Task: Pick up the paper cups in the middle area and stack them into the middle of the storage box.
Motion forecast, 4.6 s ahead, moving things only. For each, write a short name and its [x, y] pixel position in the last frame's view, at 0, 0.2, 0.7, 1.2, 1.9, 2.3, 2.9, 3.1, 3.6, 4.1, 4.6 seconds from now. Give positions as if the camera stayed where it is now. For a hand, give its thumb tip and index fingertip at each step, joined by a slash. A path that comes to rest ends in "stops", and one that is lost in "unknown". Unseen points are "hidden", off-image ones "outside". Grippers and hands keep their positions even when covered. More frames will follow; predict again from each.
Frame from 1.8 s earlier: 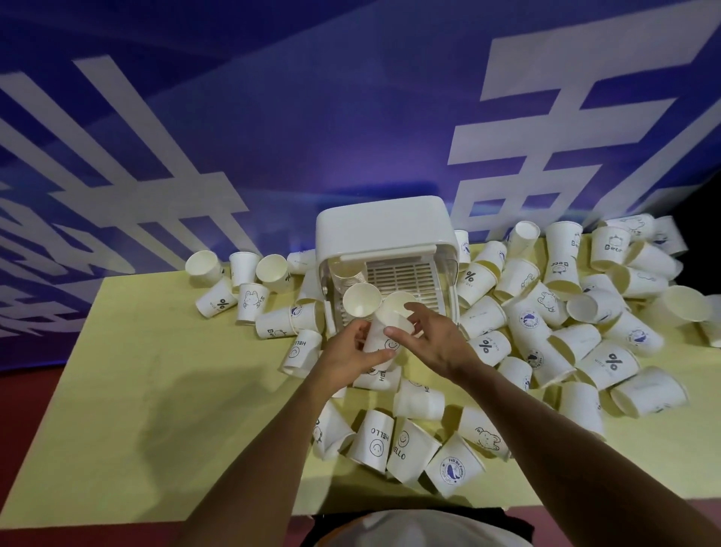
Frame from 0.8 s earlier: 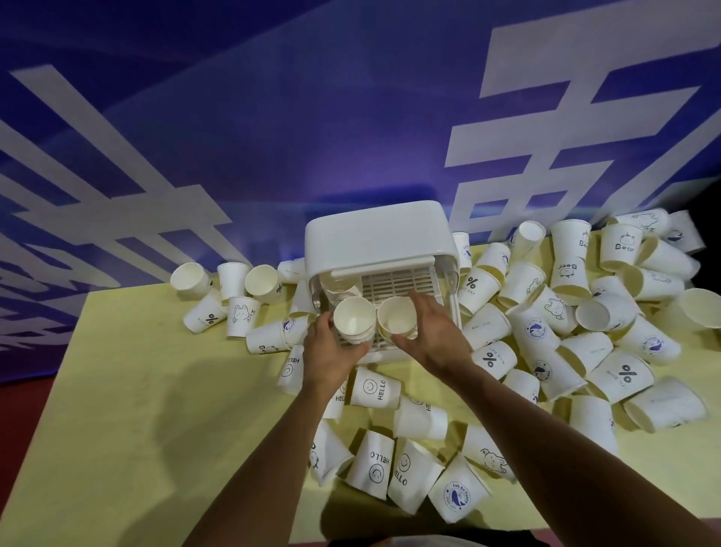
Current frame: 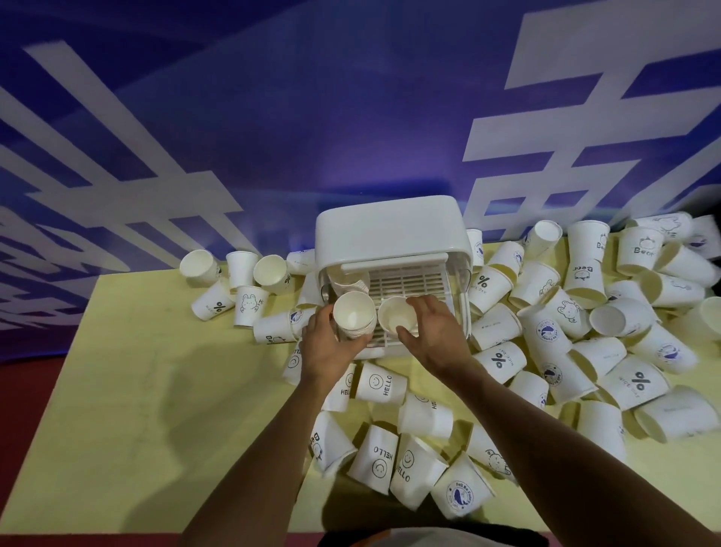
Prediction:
white HELLO smiley paper cup: [381, 383] [381, 383] [381, 383] [372, 383] [375, 378] [390, 342] [398, 308] [396, 307] [397, 324] stops
white bear paper cup: [330, 443] [330, 443] [330, 443] [334, 445] [330, 426] [332, 384] [343, 374] [343, 375] [355, 366] [366, 360] [416, 310]
left hand: [374, 336]/[339, 308] [359, 349]/[329, 326] [334, 420]/[309, 408] [336, 416]/[306, 407] [321, 397]/[298, 402] [317, 356]/[314, 363] [326, 356]/[331, 355] [327, 360]/[330, 361] [338, 356]/[339, 361] [350, 353]/[354, 355] [346, 360]/[348, 359]
right hand: [399, 329]/[410, 303] [394, 345]/[397, 321] [377, 391]/[383, 361] [375, 400]/[380, 364] [378, 402]/[382, 358] [388, 365]/[399, 320] [396, 330]/[405, 290] [392, 329]/[405, 291] [381, 346]/[395, 325] [374, 366]/[391, 329] [401, 327]/[422, 287]

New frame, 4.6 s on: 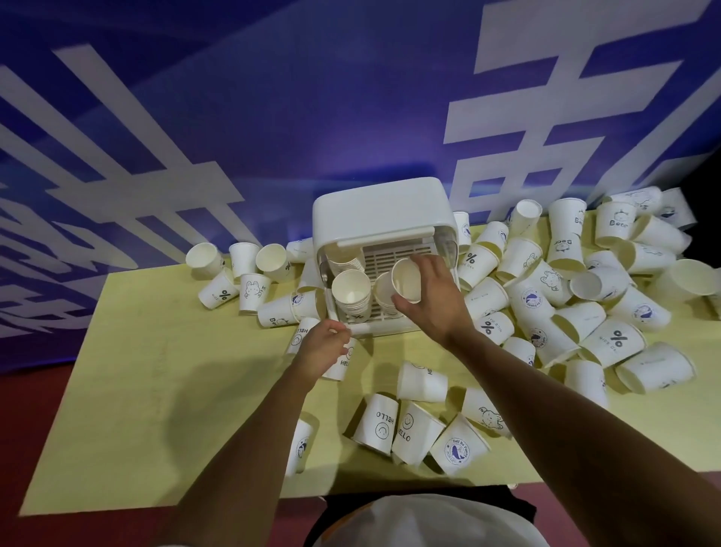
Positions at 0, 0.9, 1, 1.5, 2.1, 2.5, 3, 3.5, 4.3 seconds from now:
white bear paper cup: [408, 281] [391, 288] [391, 288] [391, 288] [391, 288] [391, 288] [391, 288] [391, 288] hidden
white HELLO smiley paper cup: [339, 362] [339, 362] [339, 362] [339, 362] [323, 354] [327, 362] [355, 346] [408, 309] [390, 281]
white paper cup with blue whale logo: [299, 447] [299, 447] [299, 447] [299, 447] [289, 432] [288, 407] [320, 378] [359, 349] [347, 347]
left hand: [346, 332]/[348, 331] [309, 364]/[309, 365] [304, 372]/[303, 372] [306, 418]/[288, 411] [301, 425]/[287, 412] [295, 393]/[283, 386] [308, 361]/[302, 350] [353, 337]/[343, 331] [334, 364]/[327, 339]
right hand: [395, 294]/[412, 258] [366, 322]/[367, 296] [354, 332]/[355, 307] [328, 370]/[338, 343] [317, 356]/[353, 356] [320, 367]/[350, 355] [355, 360]/[366, 333] [401, 323]/[419, 301] [388, 301]/[407, 270]

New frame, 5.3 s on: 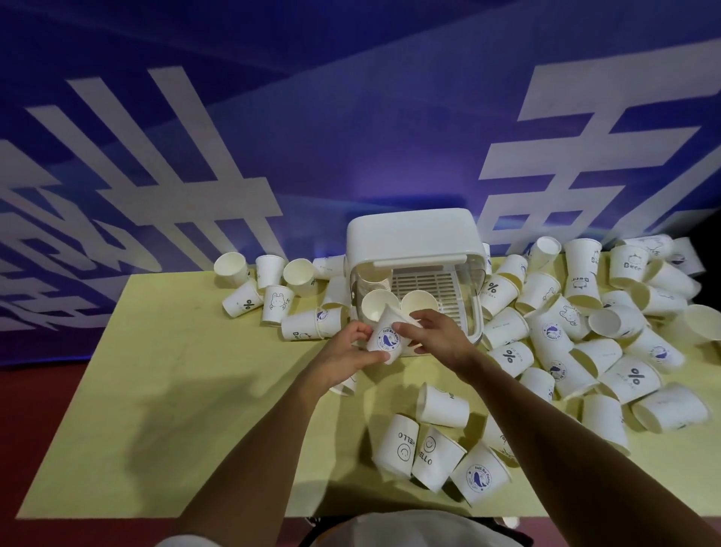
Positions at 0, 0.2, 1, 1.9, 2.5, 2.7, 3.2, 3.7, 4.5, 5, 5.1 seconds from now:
white paper cup with blue whale logo: [390, 335] [392, 306] [376, 306] [380, 305] [380, 305] [380, 305] [380, 305] hidden hidden hidden hidden
white paper cup with percent sign: [242, 300] [242, 300] [242, 300] [242, 300] [243, 300] [236, 307] [241, 305] [311, 309] [336, 332] [350, 325] [355, 323]
white rabbit paper cup: [277, 305] [277, 305] [277, 305] [277, 305] [274, 301] [267, 300] [278, 289] [342, 279] [382, 303] [375, 299] [375, 299]
left hand: [389, 355]/[377, 334] [382, 349]/[368, 333] [332, 360]/[322, 350] [242, 317]/[233, 311] [245, 311]/[232, 302] [239, 314]/[224, 313] [240, 299]/[238, 313] [315, 310]/[301, 306] [337, 353]/[326, 327] [355, 344]/[345, 319] [361, 343]/[351, 317]
right hand: [394, 326]/[404, 319] [393, 310]/[405, 292] [359, 318]/[371, 292] [269, 309]/[284, 299] [259, 297]/[288, 296] [254, 297]/[280, 296] [267, 293]/[290, 278] [333, 294]/[353, 264] [377, 321]/[395, 283] [364, 315]/[379, 300] [363, 317]/[379, 299]

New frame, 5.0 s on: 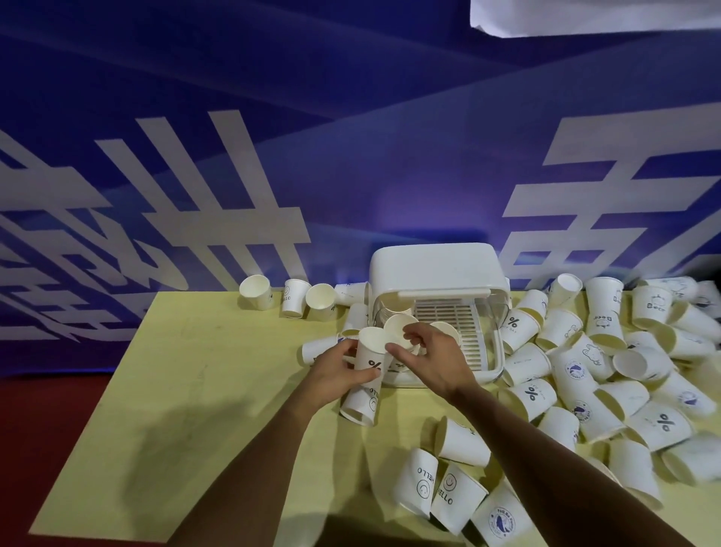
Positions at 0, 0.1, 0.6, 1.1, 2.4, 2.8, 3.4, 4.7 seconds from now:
white paper cup with percent sign: [373, 353] [378, 351] [406, 324] [406, 332] [389, 336] [404, 335] [404, 335] hidden
white paper cup: [256, 292] [256, 292] [256, 292] [256, 292] [256, 292] [256, 292] [256, 292] [231, 311]
left hand: [379, 373]/[368, 347] [385, 372]/[375, 345] [390, 369]/[378, 344] [366, 377]/[356, 360] [352, 371]/[342, 355] [303, 366]/[295, 354] [263, 337]/[255, 329] [241, 315]/[228, 306]
right hand: [389, 344]/[403, 330] [389, 346]/[403, 329] [403, 331]/[418, 301] [404, 351]/[416, 313] [372, 343]/[379, 321] [323, 342]/[332, 320] [277, 311]/[287, 292] [265, 303]/[271, 288]

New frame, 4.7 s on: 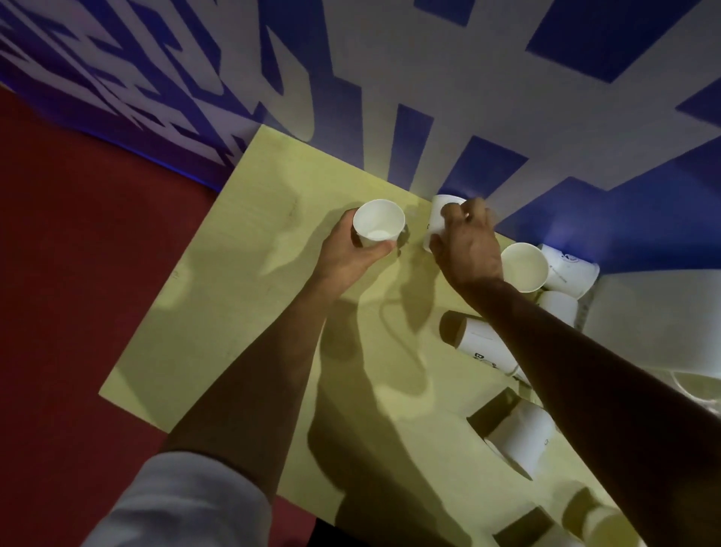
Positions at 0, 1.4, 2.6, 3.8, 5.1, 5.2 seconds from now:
white HELLO smiley paper cup: [446, 222] [674, 404] [712, 464] hidden hidden hidden
white paper cup: [379, 226] [568, 382] [619, 454] [711, 458] [682, 438] [682, 438]
left hand: [394, 242]/[372, 211] [603, 426]/[559, 360] [626, 497]/[631, 436] [590, 459]/[573, 409] [511, 381]/[507, 334] [509, 380]/[506, 328]
right hand: [431, 235]/[447, 210] [657, 463]/outside outside [708, 498]/outside [583, 482]/[562, 442] [567, 481]/[544, 439]

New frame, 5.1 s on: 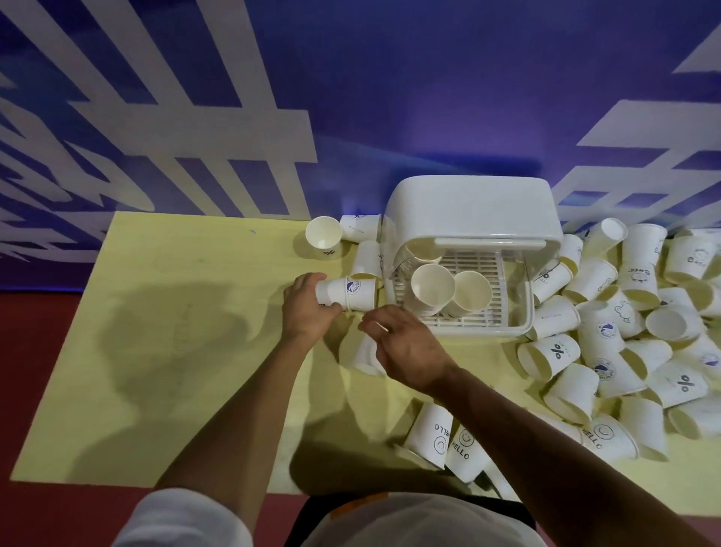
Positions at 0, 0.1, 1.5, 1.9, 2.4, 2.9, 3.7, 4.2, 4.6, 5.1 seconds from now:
white HELLO smiley paper cup: [366, 354] [366, 354] [388, 341] [445, 336] [516, 293] [485, 288] [493, 299] hidden hidden hidden
white bear paper cup: [331, 292] [332, 291] [321, 338] [374, 340] [432, 352] [433, 348] [470, 344] [502, 327] [518, 295] [483, 308]
white paper cup with blue whale logo: [359, 293] [360, 294] [353, 310] stops
left hand: [336, 307]/[324, 278] [337, 309]/[324, 275] [323, 348]/[302, 335] [371, 354]/[357, 328] [427, 376]/[410, 339] [432, 376]/[409, 337] [457, 361]/[443, 329] [464, 359]/[447, 326] [423, 354]/[411, 336] [388, 357]/[381, 340]
right hand: [387, 345]/[369, 327] [389, 355]/[367, 335] [390, 365]/[402, 329] [440, 361]/[461, 325] [505, 313]/[532, 289] [477, 310]/[499, 281] [474, 343]/[482, 314] [486, 329]/[507, 293] [492, 309]/[520, 268] [454, 305]/[463, 273]

